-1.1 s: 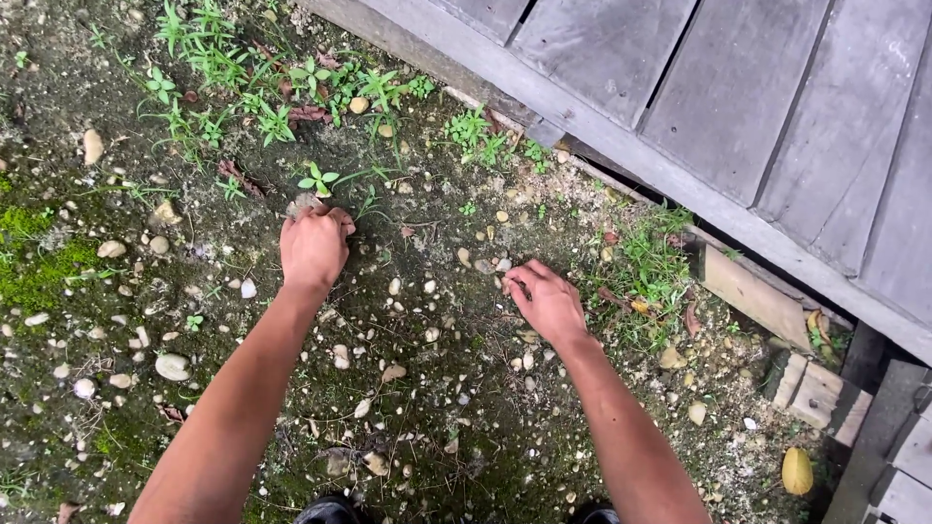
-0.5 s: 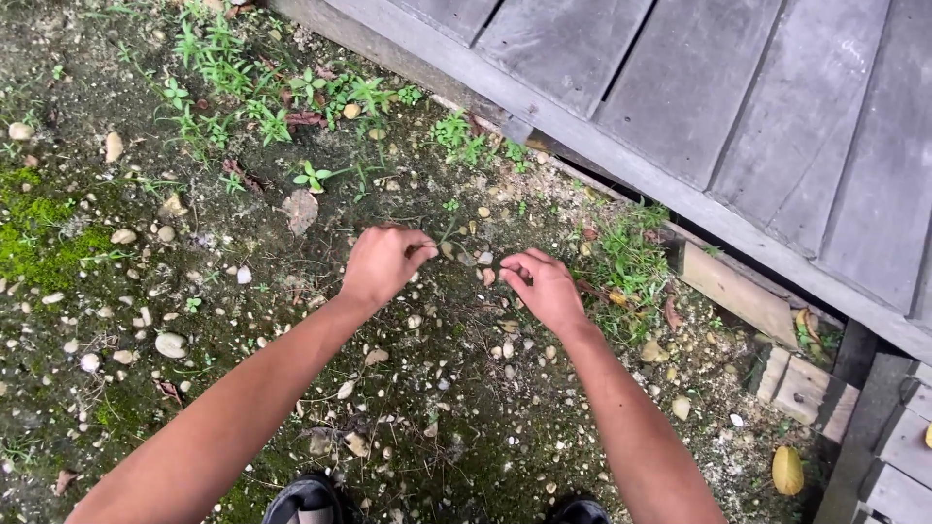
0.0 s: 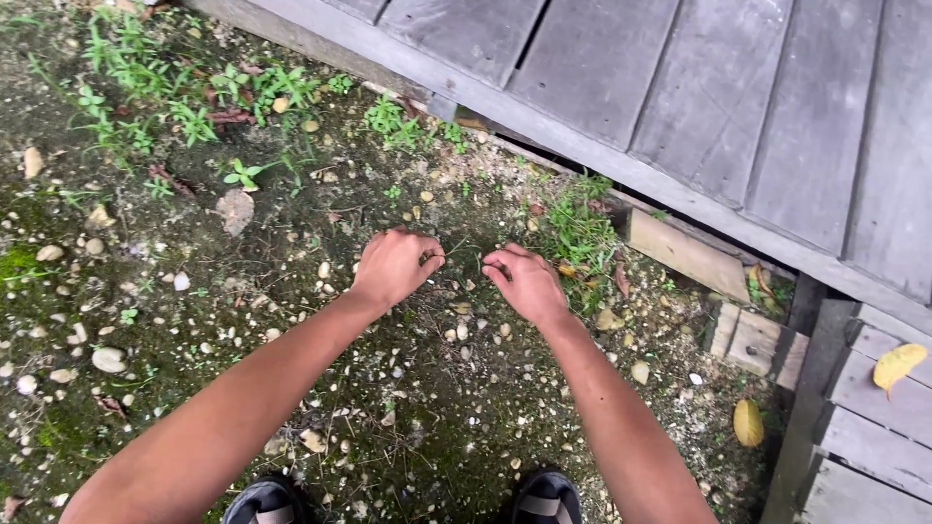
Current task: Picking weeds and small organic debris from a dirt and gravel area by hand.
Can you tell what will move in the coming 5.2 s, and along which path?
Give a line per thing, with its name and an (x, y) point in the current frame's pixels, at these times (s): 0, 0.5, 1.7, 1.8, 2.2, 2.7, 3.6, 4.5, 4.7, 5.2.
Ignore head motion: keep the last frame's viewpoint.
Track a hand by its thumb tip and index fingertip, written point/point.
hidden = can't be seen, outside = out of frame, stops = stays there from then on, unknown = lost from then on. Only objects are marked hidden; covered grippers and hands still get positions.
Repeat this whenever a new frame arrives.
left hand: (434, 265)/(431, 270) (495, 258)/(505, 233) (336, 290)/(339, 267) (335, 289)/(340, 265) (333, 287)/(338, 265) (337, 285)/(344, 266) (316, 283)/(317, 253) stops
right hand: (489, 272)/(486, 266) (573, 299)/(573, 290) (459, 315)/(460, 312) (460, 314)/(462, 314) (490, 289)/(487, 292) (530, 266)/(525, 257) (467, 286)/(465, 276) (473, 288)/(479, 284) (468, 292)/(473, 285) (460, 292)/(461, 279)

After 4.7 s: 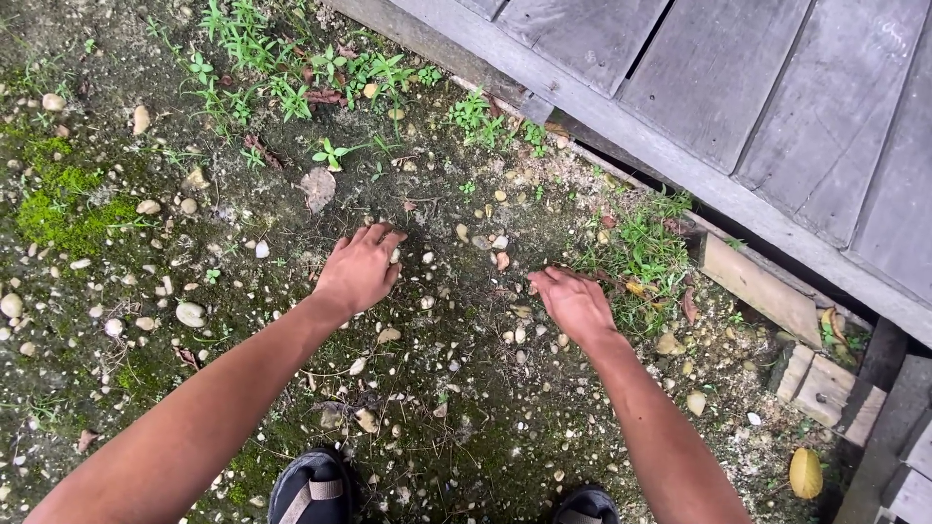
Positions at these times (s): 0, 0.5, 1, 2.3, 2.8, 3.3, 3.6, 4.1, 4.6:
left hand: (396, 270)/(398, 243) (393, 270)/(394, 245) (359, 288)/(355, 271) (382, 283)/(379, 262) (402, 281)/(401, 264) (390, 280)/(389, 258) (392, 277)/(389, 256) (403, 253)/(385, 266) (451, 255)/(457, 250)
right hand: (531, 297)/(536, 291) (518, 296)/(520, 283) (451, 286)/(447, 270) (501, 289)/(497, 283) (533, 301)/(530, 289) (523, 302)/(518, 290) (521, 296)/(523, 294) (523, 304)/(532, 309) (573, 325)/(578, 318)

